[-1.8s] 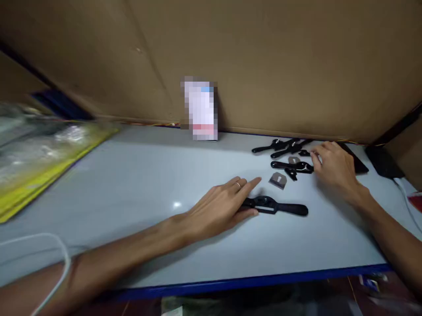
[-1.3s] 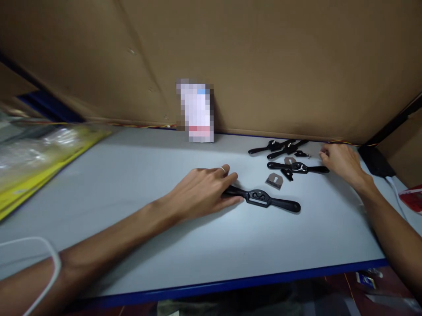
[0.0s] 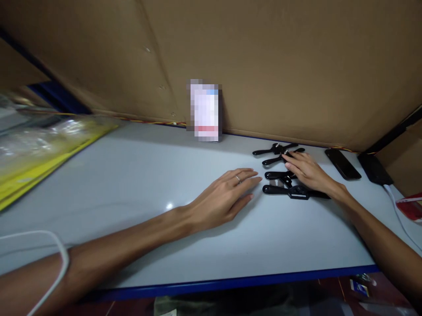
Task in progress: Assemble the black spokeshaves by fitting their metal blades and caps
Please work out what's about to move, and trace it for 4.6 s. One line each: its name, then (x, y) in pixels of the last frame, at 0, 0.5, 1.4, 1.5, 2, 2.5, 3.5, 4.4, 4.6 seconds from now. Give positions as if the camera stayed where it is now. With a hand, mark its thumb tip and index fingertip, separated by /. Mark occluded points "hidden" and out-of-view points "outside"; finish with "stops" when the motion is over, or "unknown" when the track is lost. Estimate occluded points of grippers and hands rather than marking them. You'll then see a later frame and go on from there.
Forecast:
black spokeshave body: (299, 192) (299, 192) (305, 166) (309, 170) stops
black spokeshave body: (290, 176) (290, 176) (296, 159) (309, 164) stops
black spokeshave body: (286, 157) (244, 177) (242, 177) (242, 176) (250, 180) (262, 206) (262, 206) (263, 213) (263, 211)
slotted metal blade: (276, 183) (276, 183) (276, 183) (276, 183) (293, 168) stops
small black cap: (288, 183) (288, 183) (285, 159) stops
small black cap: hidden hidden hidden hidden (248, 177) (263, 201) (262, 202) (262, 209) (263, 208)
left hand: (250, 195)/(263, 181) (242, 181)/(248, 167) (241, 180)/(240, 173) (240, 179)/(235, 172) (243, 186)/(236, 180) (259, 215)/(243, 209) (260, 215)/(243, 213) (258, 224)/(240, 217) (255, 202)/(243, 198)
right hand: (286, 165)/(281, 156) (292, 180)/(290, 153) (296, 163)/(294, 153) (295, 168)/(286, 163) (301, 164)/(291, 164) (260, 207)/(268, 203) (265, 201)/(264, 201) (275, 212)/(268, 217) (274, 205)/(267, 210)

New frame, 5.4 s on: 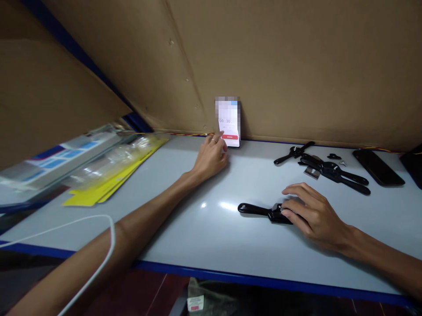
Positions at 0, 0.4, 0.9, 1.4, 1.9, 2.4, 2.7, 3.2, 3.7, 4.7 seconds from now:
small black cap: (279, 211) (280, 211) (283, 209) (282, 210) (282, 209) (281, 209) (281, 209) (280, 210) (280, 211) (300, 179)
left hand: (223, 156)/(227, 153) (234, 159)/(241, 158) (272, 222)/(274, 203) (270, 217)/(273, 206) (270, 217)/(274, 207) (270, 217)/(274, 207) (270, 217)/(274, 206) (270, 217)/(275, 207) (270, 217)/(272, 208) (269, 215)/(278, 207)
right hand: (286, 209)/(282, 212) (294, 212)/(278, 217) (297, 207)/(285, 208) (298, 207)/(283, 207) (296, 213)/(282, 215) (287, 218)/(288, 221) (285, 217)/(283, 213) (287, 209)/(282, 208) (282, 212)/(275, 208) (302, 177)/(300, 179)

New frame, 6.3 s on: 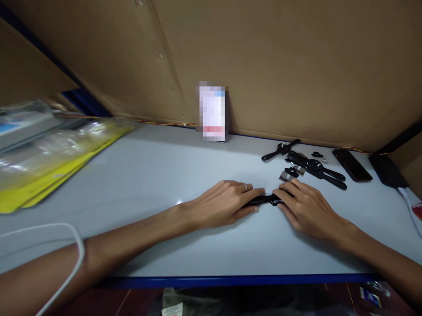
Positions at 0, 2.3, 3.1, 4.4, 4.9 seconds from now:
black spokeshave body: (274, 200) (299, 184) stops
black spokeshave body: (284, 148) (189, 205) (263, 207) stops
left hand: (257, 207)/(263, 194) (267, 220)/(275, 217) (263, 223)/(262, 202) stops
right hand: (282, 202)/(272, 196) (260, 199)/(242, 193) (275, 205)/(266, 211) (267, 206)/(276, 212) (267, 204)/(277, 216)

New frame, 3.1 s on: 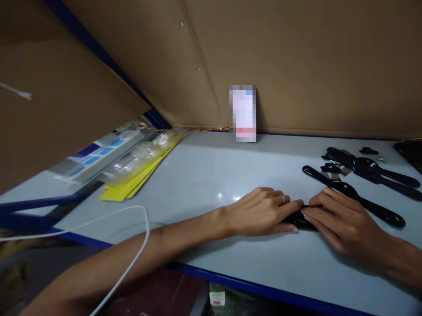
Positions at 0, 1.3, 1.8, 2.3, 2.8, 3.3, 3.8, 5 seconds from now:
right hand: (316, 214)/(305, 219) (305, 213)/(316, 220) (305, 211)/(318, 226) (310, 213)/(314, 220) (327, 213)/(315, 219) (331, 210)/(313, 217) (326, 214)/(310, 219) (328, 213)/(319, 225)

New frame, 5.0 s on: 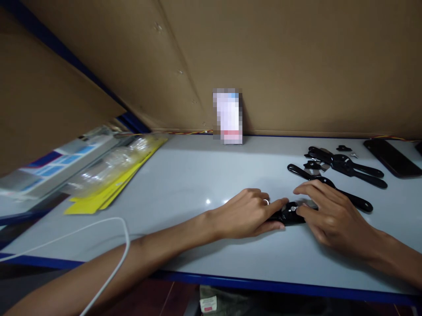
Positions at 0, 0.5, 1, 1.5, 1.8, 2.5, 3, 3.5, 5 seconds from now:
black spokeshave body: (292, 213) (292, 214) (292, 215) (292, 215) (292, 214) (293, 216) (294, 216) (293, 216) (259, 161)
small black cap: (292, 211) (292, 211) (292, 212) (291, 208) (292, 205) (292, 197) (293, 189) stops
left hand: (286, 229)/(284, 203) (285, 227)/(284, 201) (285, 225)/(284, 203) (285, 226)/(274, 209) (285, 224)/(273, 210) (285, 225)/(271, 212) (286, 225)/(270, 213) (285, 225)/(271, 212) (253, 169)/(243, 167)
right hand: (308, 206)/(301, 218) (309, 205)/(298, 207) (291, 217)/(287, 205) (294, 209)/(290, 206) (291, 207)/(290, 204) (292, 198)/(300, 205) (304, 186)/(304, 192) (301, 189)/(296, 188) (328, 159)/(330, 168)

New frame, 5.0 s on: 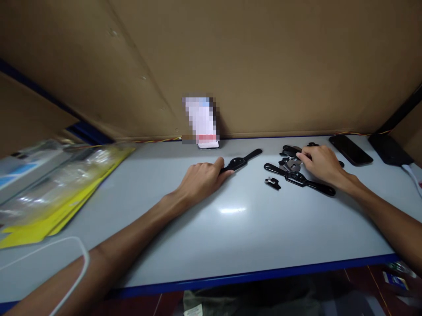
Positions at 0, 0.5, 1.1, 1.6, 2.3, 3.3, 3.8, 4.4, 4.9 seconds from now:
black spokeshave body: (295, 154) (295, 154) (295, 154) (295, 154) (295, 154) (300, 163) (273, 171) (272, 173) (270, 167)
black spokeshave body: (295, 149) (295, 149) (295, 149) (295, 149) (295, 149) (297, 157) (271, 164) (269, 161) (269, 161)
black spokeshave body: (297, 179) (297, 179) (295, 178) (288, 176) (271, 206) (268, 206) (268, 206) (268, 207) (271, 206)
black spokeshave body: (237, 163) (241, 160) (242, 161) (243, 160) (243, 160) (246, 158) (257, 157) stops
slotted metal blade: (293, 164) (293, 164) (293, 164) (293, 164) (293, 164) (293, 164) (293, 164) (282, 186) (268, 177)
left hand: (232, 171)/(221, 170) (230, 171)/(233, 160) (227, 175)/(236, 162) (227, 173)/(237, 162) (228, 173)/(238, 162) (228, 171)/(234, 162) (228, 173)/(243, 163) (254, 205)/(255, 198) (256, 202)/(256, 194)
right hand: (299, 155)/(302, 164) (283, 177)/(277, 174) (305, 185)/(313, 185) (295, 186)/(298, 185) (282, 210)/(286, 207) (314, 166)/(307, 163) (292, 172)/(281, 169) (282, 193)/(287, 195) (281, 186)/(275, 182)

